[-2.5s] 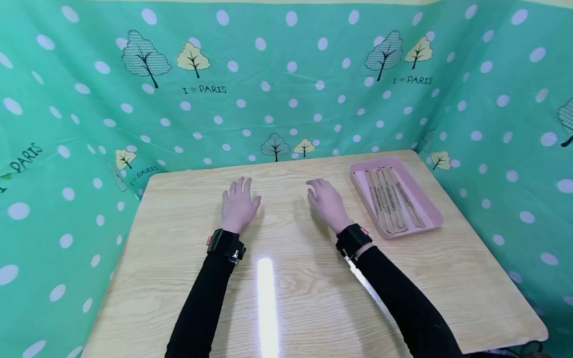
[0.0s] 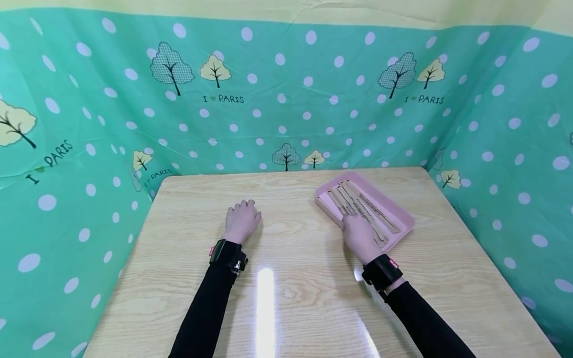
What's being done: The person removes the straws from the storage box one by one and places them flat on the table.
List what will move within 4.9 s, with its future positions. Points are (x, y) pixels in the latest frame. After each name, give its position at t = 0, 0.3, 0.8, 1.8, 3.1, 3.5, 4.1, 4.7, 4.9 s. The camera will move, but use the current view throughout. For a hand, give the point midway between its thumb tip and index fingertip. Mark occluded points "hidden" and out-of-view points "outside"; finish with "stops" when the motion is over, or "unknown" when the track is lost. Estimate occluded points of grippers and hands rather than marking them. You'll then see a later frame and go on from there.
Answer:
pink plastic storage tray: (364, 212) (351, 214) (337, 218) (325, 237) (346, 237) (351, 236) stops
left hand: (255, 209) (255, 210) (258, 210) (258, 209) (259, 214) (270, 213) (355, 240) (350, 242) (350, 242)
right hand: (349, 228) (340, 233) (328, 242) (338, 258) (376, 206) stops

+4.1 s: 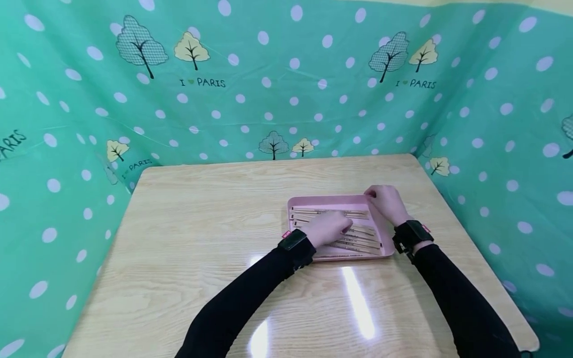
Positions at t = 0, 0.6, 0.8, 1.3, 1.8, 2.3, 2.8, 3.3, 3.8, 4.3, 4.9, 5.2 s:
wrapped straw: hidden (336, 232) (335, 230) (334, 229) (324, 220) (275, 212) (219, 213) (218, 218) (219, 219) stops
left hand: (344, 233) (339, 234) (338, 234) (341, 235) (329, 222) (277, 212) (221, 214) (217, 219) (217, 220) (220, 223) (233, 216) (254, 207)

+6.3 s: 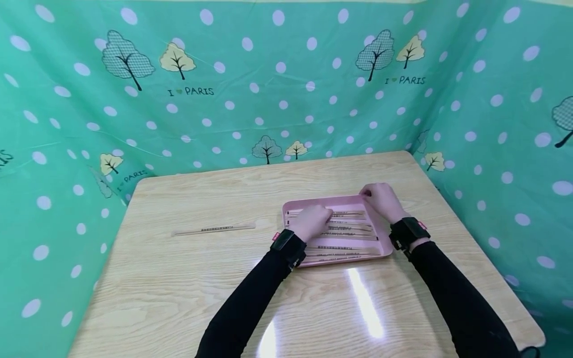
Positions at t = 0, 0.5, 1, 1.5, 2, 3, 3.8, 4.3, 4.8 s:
wrapped straw: (333, 224) (332, 224) (332, 223) (327, 217) (318, 216) (250, 224) (202, 231) (208, 231) (209, 234)
left hand: (326, 223) (322, 224) (320, 221) (321, 217) (314, 216) (256, 225) (196, 233) (203, 234) (205, 235)

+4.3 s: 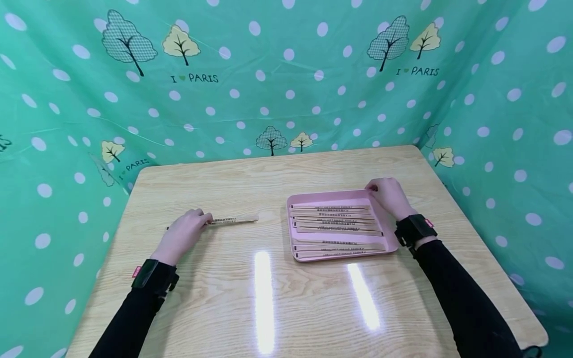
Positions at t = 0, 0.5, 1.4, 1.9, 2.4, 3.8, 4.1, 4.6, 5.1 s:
left hand: (206, 226) (209, 228) (213, 227) (219, 225) (233, 220) (335, 210) (337, 220) stops

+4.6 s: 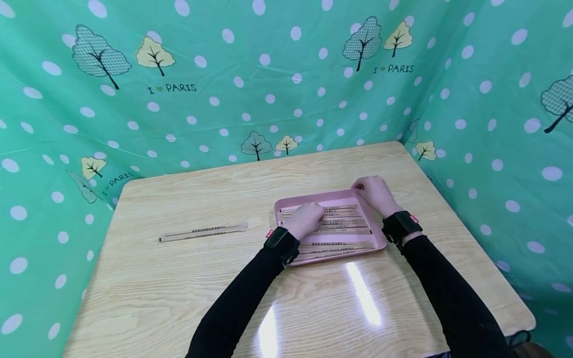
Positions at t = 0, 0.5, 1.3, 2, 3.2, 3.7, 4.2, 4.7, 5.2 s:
wrapped straw: (325, 222) (324, 222) (323, 219) (312, 214) (226, 226) (191, 240) (195, 239) (199, 237) (200, 238)
left hand: (320, 221) (319, 220) (319, 219) (310, 216) (227, 229) (186, 244) (191, 241) stops

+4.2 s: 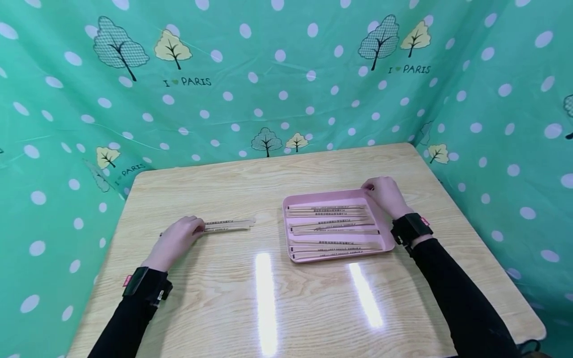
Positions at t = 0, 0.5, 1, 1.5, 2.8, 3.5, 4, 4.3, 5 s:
left hand: (201, 234) (205, 234) (204, 233) (205, 233) (253, 221) (294, 221) (317, 223) (326, 222) (325, 228)

